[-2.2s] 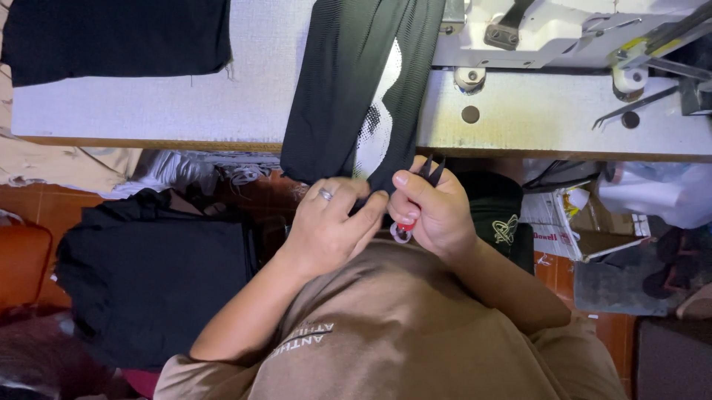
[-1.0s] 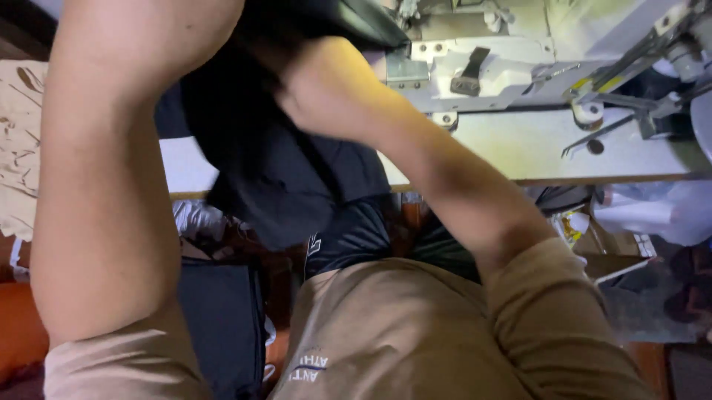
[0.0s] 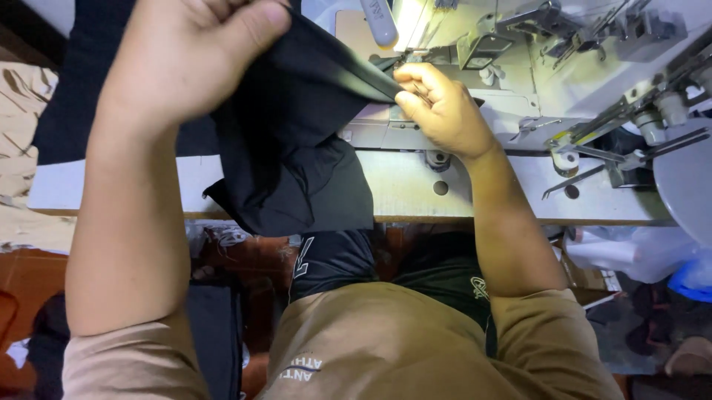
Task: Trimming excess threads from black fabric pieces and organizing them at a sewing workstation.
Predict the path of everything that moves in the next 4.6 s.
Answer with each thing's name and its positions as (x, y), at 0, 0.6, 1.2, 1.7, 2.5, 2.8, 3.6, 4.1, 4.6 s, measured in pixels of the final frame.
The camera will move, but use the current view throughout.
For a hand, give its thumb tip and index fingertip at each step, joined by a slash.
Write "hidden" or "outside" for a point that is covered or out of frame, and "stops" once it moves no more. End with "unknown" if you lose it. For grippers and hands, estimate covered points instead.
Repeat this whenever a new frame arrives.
black T-shirt with white print: (295, 128) (348, 173) (345, 145) (343, 114) (317, 131) (322, 141) (320, 144) (339, 122) (330, 95)
red-handled thread snips: hidden (419, 253) (422, 207) (422, 139) (392, 205) (388, 219) (385, 221) (428, 169) hidden
left hand: (291, 24)/(287, 32) (392, 117)/(379, 128) (373, 61)/(360, 72) (375, 42)/(363, 45) (346, 212)/(346, 206) (353, 225)/(353, 222) (364, 205)/(365, 189) (331, 89)/(329, 101) (385, 145)/(391, 152)
right hand: (405, 95)/(398, 82) (399, 234)/(394, 232) (412, 190)/(396, 185) (410, 125)/(401, 117) (394, 173)/(381, 165) (377, 197)/(387, 201) (375, 198)/(370, 196) (401, 155)/(389, 156) (410, 143)/(396, 130)

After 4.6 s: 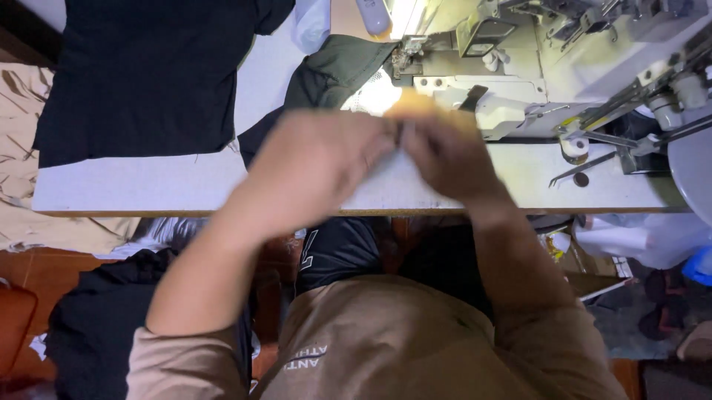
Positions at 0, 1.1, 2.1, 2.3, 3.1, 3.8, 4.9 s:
black T-shirt with white print: (323, 89) (339, 104) (339, 154) (338, 157) (341, 161) (339, 165) (343, 159)
red-handled thread snips: hidden (421, 136) (392, 242) (392, 242) (389, 246) stops
left hand: (378, 140)/(386, 148) (325, 48)/(324, 57) (362, 264)/(363, 257) (361, 269)/(363, 258) (358, 238)/(354, 223) (364, 249)/(362, 248) (365, 238)/(365, 228)
right hand: (408, 136)/(393, 123) (407, 119)/(394, 112) (381, 235)/(379, 233) (380, 224)/(381, 225) (373, 230)/(364, 224) (378, 233)/(377, 235) (378, 229)/(372, 226)

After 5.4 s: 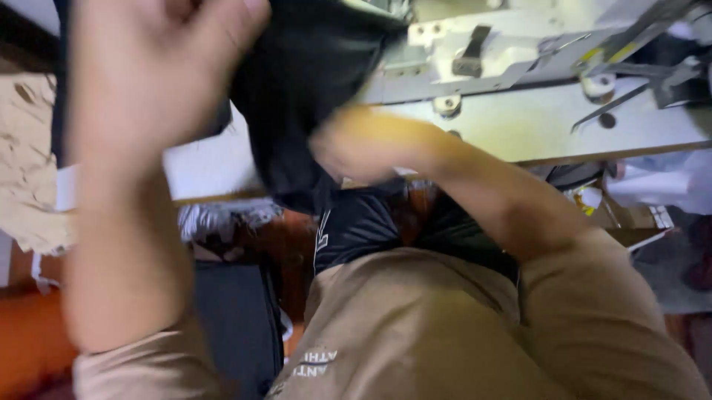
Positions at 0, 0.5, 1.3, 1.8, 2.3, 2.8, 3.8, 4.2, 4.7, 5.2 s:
black T-shirt with white print: (306, 83) (274, 71) (336, 131) (344, 87) (327, 63) (318, 55) (277, 82) (306, 78) (339, 128) (337, 83)
red-handled thread snips: (410, 140) (428, 47) (432, 224) (435, 161) (421, 97) hidden hidden hidden (419, 237) (416, 164)
right hand: (328, 162)/(348, 162) (403, 50)/(400, 10) (413, 208)/(401, 200) (419, 145)/(403, 139) (406, 87)/(388, 84) (399, 75)/(383, 72) (394, 75)/(393, 82) (395, 91)/(375, 93) (416, 220)/(394, 210) (410, 149)/(383, 142)

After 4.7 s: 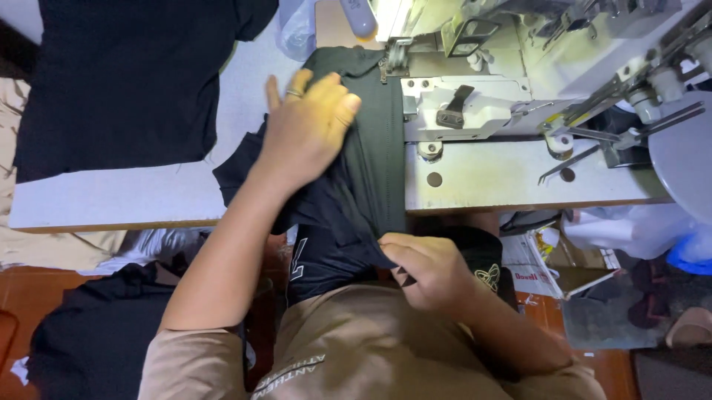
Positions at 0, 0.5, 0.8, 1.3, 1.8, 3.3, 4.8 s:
black T-shirt with white print: (334, 167) (334, 123) (333, 101) (310, 89) (252, 105) (338, 109) (299, 79)
red-handled thread snips: (405, 277) (406, 207) (404, 163) hidden hidden (414, 147) hidden
left hand: (353, 101)/(347, 106) (347, 63)/(335, 48) (341, 27)/(340, 20) outside/(259, 7) (143, 24)/(139, 45) (341, 9)/(337, 10) (401, 91)/(367, 68)
right hand: (403, 260)/(382, 249) (401, 192)/(375, 184) (396, 150)/(377, 141) (386, 116)/(379, 108) (353, 131)/(349, 129) (402, 132)/(388, 132) unknown

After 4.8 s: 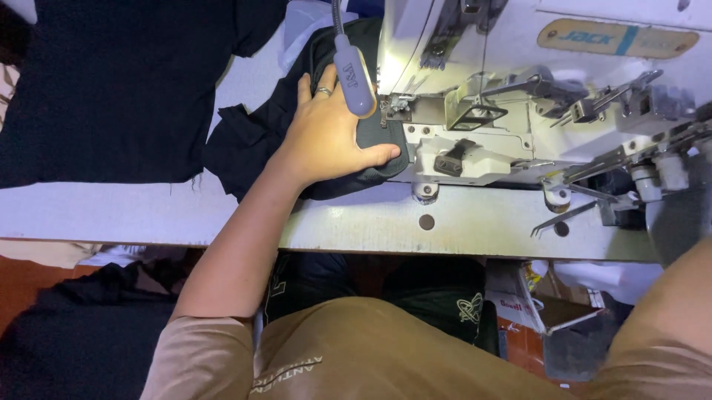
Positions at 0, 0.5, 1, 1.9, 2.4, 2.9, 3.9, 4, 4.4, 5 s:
black T-shirt with white print: (295, 128) (294, 133) (297, 146) (303, 170) (351, 220) (272, 199) (79, 318) outside (100, 361) (95, 358)
red-handled thread snips: hidden hidden hidden (352, 212) (425, 203) (292, 227) (124, 258) (80, 299) (110, 264) (157, 209)
left hand: (400, 152)/(367, 122) (378, 115)/(364, 111) unknown

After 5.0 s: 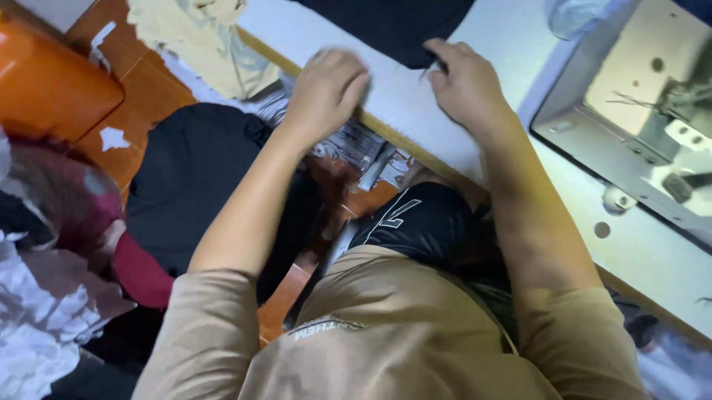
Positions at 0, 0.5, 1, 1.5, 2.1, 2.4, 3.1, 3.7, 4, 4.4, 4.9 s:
black T-shirt with white print: (395, 24) outside (495, 26) (711, 143) (638, 112) (653, 112) (649, 226) (542, 250) (532, 271) (524, 270) (526, 265)
red-handled thread snips: (438, 68) (507, 42) (549, 230) (589, 215) (574, 197) (616, 231) (625, 286) (554, 357) (553, 355) (543, 355) (531, 364)
left hand: (362, 78)/(362, 81) outside (346, 56)/(368, 28) (659, 141)/(632, 151) (569, 177)/(564, 176) (547, 138)/(552, 141) (537, 233)/(532, 237) (468, 302)/(461, 309) (462, 297)/(454, 306) (458, 301)/(454, 305) (459, 297)/(463, 301)
right hand: (432, 72)/(428, 49) outside (540, 221)/(530, 221) (574, 189)/(579, 203) (551, 179)/(551, 197) (622, 195)/(627, 206) (592, 282)/(584, 276) (535, 346)/(522, 342) (530, 339)/(523, 335) (524, 342)/(516, 333) (527, 361)/(518, 342)

